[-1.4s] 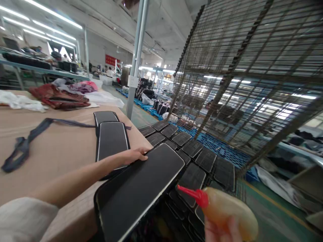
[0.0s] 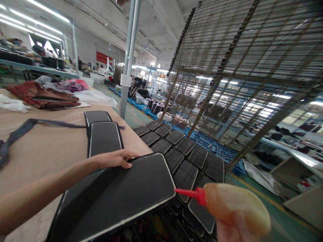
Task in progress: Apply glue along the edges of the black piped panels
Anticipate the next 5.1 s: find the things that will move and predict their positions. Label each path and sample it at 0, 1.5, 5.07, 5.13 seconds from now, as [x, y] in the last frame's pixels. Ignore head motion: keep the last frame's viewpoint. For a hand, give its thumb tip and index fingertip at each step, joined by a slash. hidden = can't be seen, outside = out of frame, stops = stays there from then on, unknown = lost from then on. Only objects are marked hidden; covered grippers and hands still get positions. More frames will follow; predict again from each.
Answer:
glue squeeze bottle with red nozzle: [233, 206] [219, 203] hidden [190, 202]
black piped panel: [119, 196] [108, 201] [133, 182] [133, 185]
left hand: [133, 170]/[146, 163] [125, 168]/[139, 162] [134, 156]/[141, 152] [134, 157]/[141, 152]
right hand: [245, 207]/[248, 197] [224, 208]/[227, 202] unknown

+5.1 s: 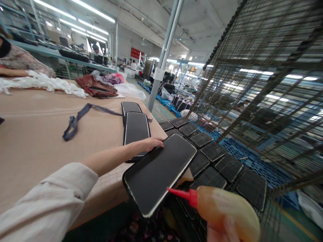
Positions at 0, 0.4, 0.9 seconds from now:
glue squeeze bottle with red nozzle: [225, 212] [215, 183] hidden
black piped panel: [159, 173] [160, 181] [166, 174]
left hand: [163, 149]/[169, 145] [169, 156]/[175, 152] [169, 153]/[178, 148]
right hand: [222, 213]/[227, 205] [220, 183]/[225, 182] unknown

